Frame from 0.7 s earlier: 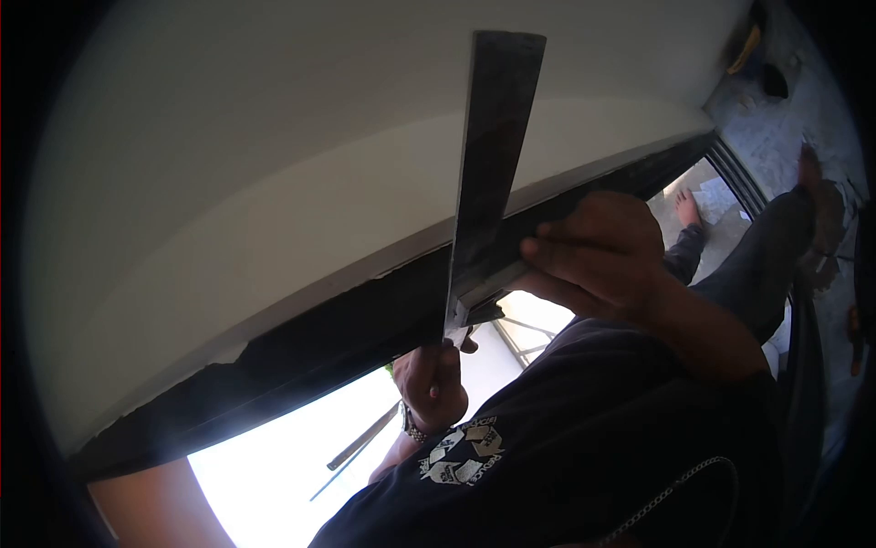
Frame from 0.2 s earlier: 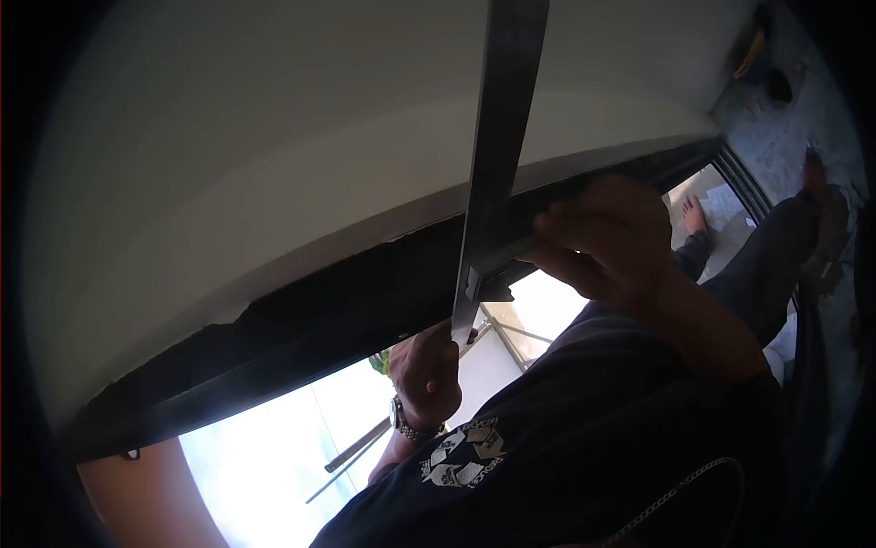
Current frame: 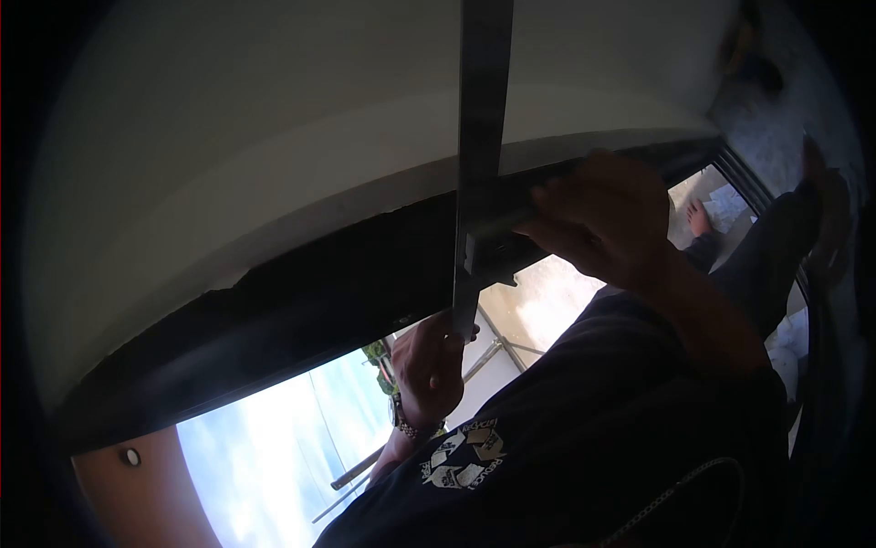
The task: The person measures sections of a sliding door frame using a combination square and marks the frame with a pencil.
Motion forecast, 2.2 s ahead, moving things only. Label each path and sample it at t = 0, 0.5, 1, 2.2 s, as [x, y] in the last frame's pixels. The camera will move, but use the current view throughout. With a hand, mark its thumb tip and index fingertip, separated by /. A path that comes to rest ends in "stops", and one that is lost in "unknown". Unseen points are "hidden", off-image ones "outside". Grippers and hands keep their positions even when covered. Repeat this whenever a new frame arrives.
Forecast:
metal combination square: [478, 189] [448, 189] [449, 183] [468, 190]
left hand: [454, 331]/[460, 325] [443, 322]/[451, 320] [440, 322]/[442, 322] [430, 313]/[447, 290]

